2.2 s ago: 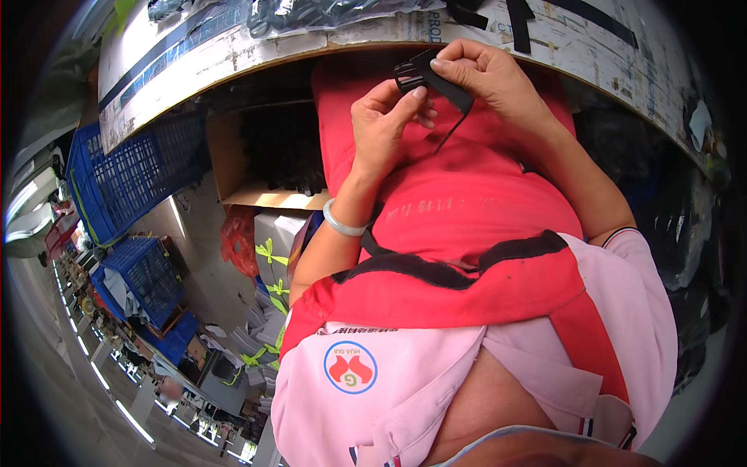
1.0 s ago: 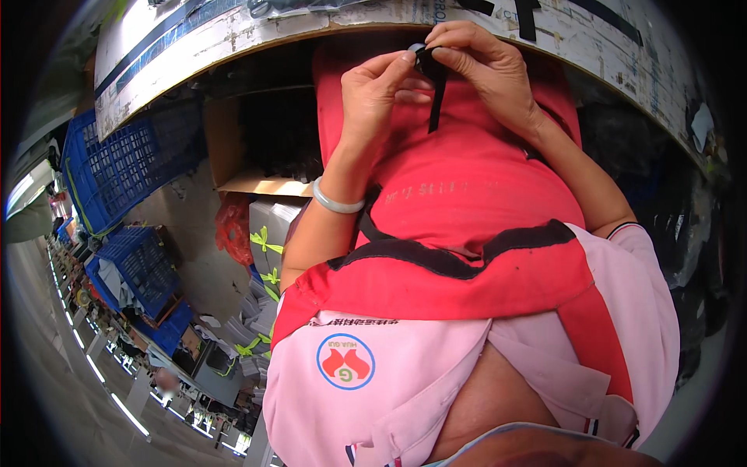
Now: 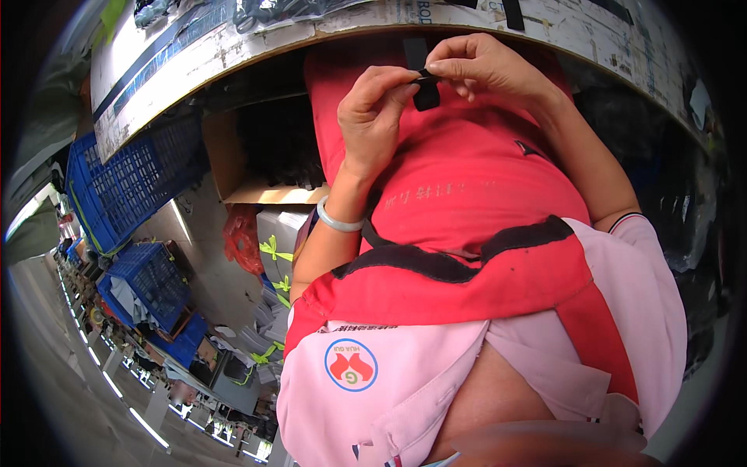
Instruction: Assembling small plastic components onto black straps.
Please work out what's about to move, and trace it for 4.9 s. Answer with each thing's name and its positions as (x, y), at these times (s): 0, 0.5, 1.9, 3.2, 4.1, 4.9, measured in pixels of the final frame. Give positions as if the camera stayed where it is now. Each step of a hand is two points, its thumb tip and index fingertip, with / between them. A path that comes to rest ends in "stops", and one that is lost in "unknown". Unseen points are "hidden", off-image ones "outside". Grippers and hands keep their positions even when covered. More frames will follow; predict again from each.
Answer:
black plastic buckle: (425, 76) (436, 96) hidden hidden hidden hidden
handful of black plastic buckles: hidden hidden outside (417, 77) (407, 90) (402, 89)
black webbing strap: hidden hidden outside outside outside (477, 32)
black plastic buckle: hidden hidden hidden (430, 28) (423, 63) (421, 53)
left hand: (414, 90)/(415, 77) (423, 100)/(427, 88) outside (423, 75)/(422, 46) (422, 67)/(425, 66) (419, 54)/(421, 52)
right hand: (434, 68)/(431, 75) (438, 47)/(434, 46) (426, 99)/(421, 97) (440, 35)/(438, 37) (468, 11)/(479, 1) (481, 6)/(472, 16)

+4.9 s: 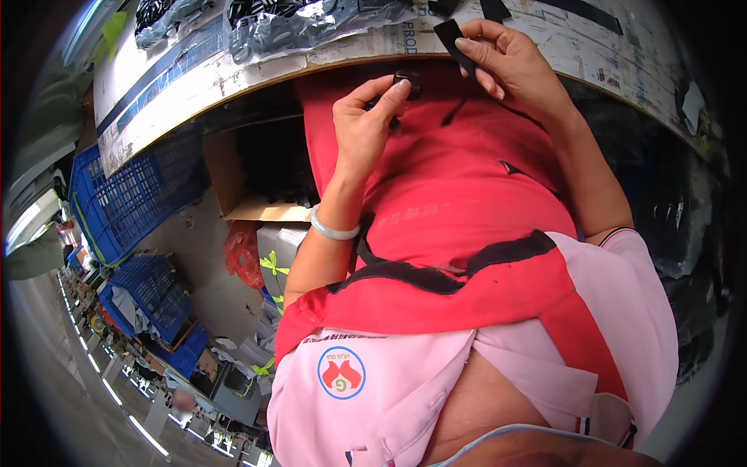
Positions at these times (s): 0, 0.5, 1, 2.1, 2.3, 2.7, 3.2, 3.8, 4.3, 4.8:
handful of black plastic buckles: (390, 119) (380, 111) (380, 114) (381, 107) (379, 110) (380, 122) (382, 136) (384, 151) (374, 134) (393, 134)
black webbing strap: (462, 58) (450, 113) (429, 112) (433, 99) (430, 100) (426, 110) (431, 123) (404, 49) hidden hidden
black plastic buckle: (407, 83) (411, 80) (414, 85) (414, 77) (416, 77) (418, 93) (430, 133) hidden hidden hidden
left hand: (405, 84)/(408, 81) (411, 94)/(410, 81) (402, 94)/(400, 79) (409, 87)/(407, 77) (409, 91)/(406, 77) (406, 109)/(410, 95) (422, 137)/(430, 125) (378, 118)/(386, 108) (362, 100)/(380, 100) (394, 102)/(405, 106)
right hand: (464, 35)/(456, 45) (432, 80)/(433, 96) (429, 71)/(422, 82) (430, 84)/(438, 93) (427, 83)/(434, 95) (432, 83)/(423, 91) (432, 99)/(429, 103) (409, 42)/(409, 29) (406, 116)/(400, 105) (467, 6)/outside

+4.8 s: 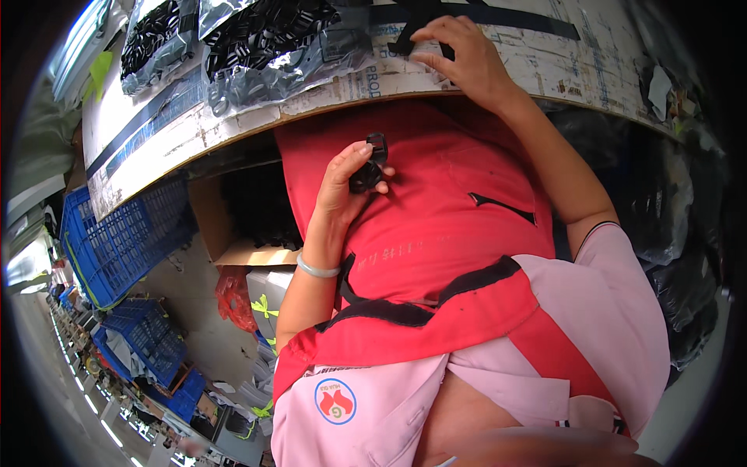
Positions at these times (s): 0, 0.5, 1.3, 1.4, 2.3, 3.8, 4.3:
handful of black plastic buckles: (365, 176) (353, 162) (347, 164) (360, 170) (367, 167) (358, 182) (371, 172)
black webbing strap: (409, 35) (433, 121) (420, 158) (420, 162) (382, 142) (290, 206) hidden
black plastic buckle: (376, 147) (366, 121) (374, 130) (373, 132) (373, 129) (283, 215) hidden
left hand: (364, 145)/(375, 147) (359, 129)/(363, 127) (372, 147)/(368, 136) (368, 143)/(366, 133) (370, 137)/(371, 127) (361, 168)/(366, 150) (385, 166)/(386, 158)
right hand: (424, 43)/(420, 31) (399, 82)/(391, 71) (387, 116)/(378, 129) (384, 120)/(376, 130) (381, 128)/(383, 124) (307, 161)/(290, 134) (390, 157)/(395, 152)

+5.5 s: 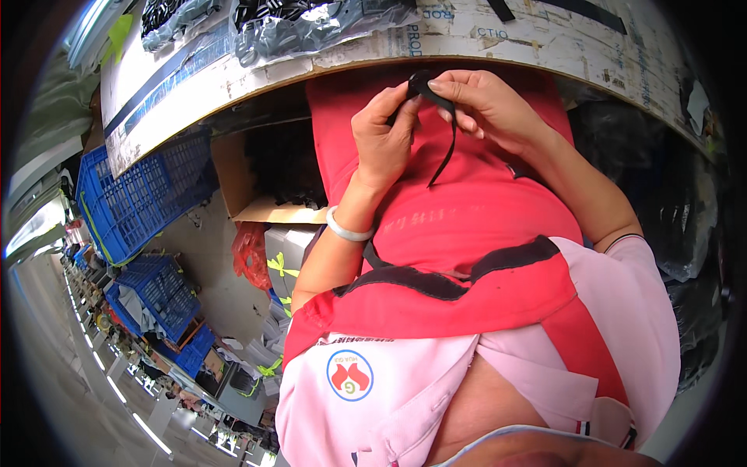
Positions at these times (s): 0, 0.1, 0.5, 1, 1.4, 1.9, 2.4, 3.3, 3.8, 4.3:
handful of black plastic buckles: hidden hidden (394, 147) (398, 131) (403, 134) (402, 137) (407, 153) (382, 152) (390, 134) hidden
black webbing strap: (452, 123) (452, 123) (435, 111) (425, 91) (428, 86) (424, 107) (425, 128) (311, 119) hidden hidden
black plastic buckle: (418, 83) (418, 81) (422, 87) (410, 81) (412, 84) (409, 86) (425, 107) (314, 100) hidden hidden
left hand: (416, 101)/(418, 83) (414, 100)/(414, 82) (401, 96)/(407, 78) (404, 92)/(411, 87) (409, 93)/(414, 90) (405, 96)/(402, 84) (418, 122)/(417, 109) (367, 111)/(383, 107) (376, 104)/(402, 97) (401, 112)/(411, 120)
right hand: (439, 83)/(435, 100) (440, 78)/(433, 94) (433, 81)/(426, 81) (446, 87)/(436, 80) (439, 94)/(434, 88) (430, 105)/(442, 119) (433, 94)/(431, 103) (365, 110)/(355, 89) (406, 112)/(405, 109) (420, 92)/(422, 93)

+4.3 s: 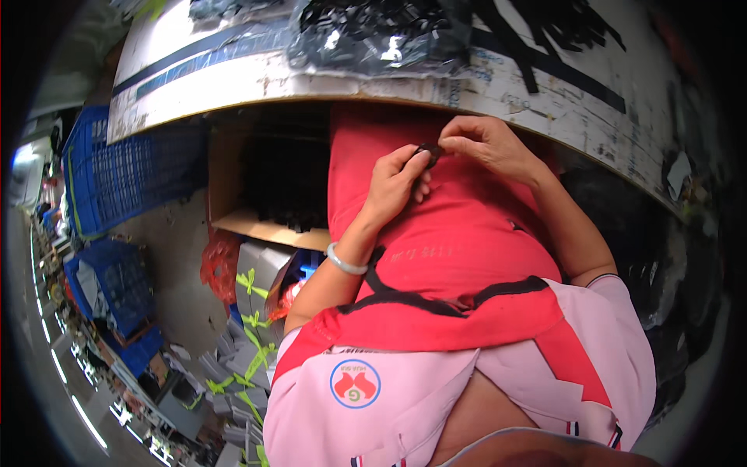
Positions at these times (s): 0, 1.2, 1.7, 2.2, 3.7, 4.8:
black webbing strap: hidden (480, 159) (471, 149) (469, 113) (446, 150) hidden
black plastic buckle: (430, 153) (448, 111) (447, 128) (443, 124) (446, 131) hidden
left hand: (425, 154)/(431, 164) (445, 119)/(450, 116) (441, 139)/(443, 127) (439, 125)/(444, 124) (435, 145)/(436, 131) (267, 193)/(264, 183)
right hand: (450, 140)/(449, 141) (473, 130)/(470, 141) (463, 115)/(451, 113) (480, 126)/(475, 122) (462, 131)/(450, 135) (540, 92)/(546, 77)

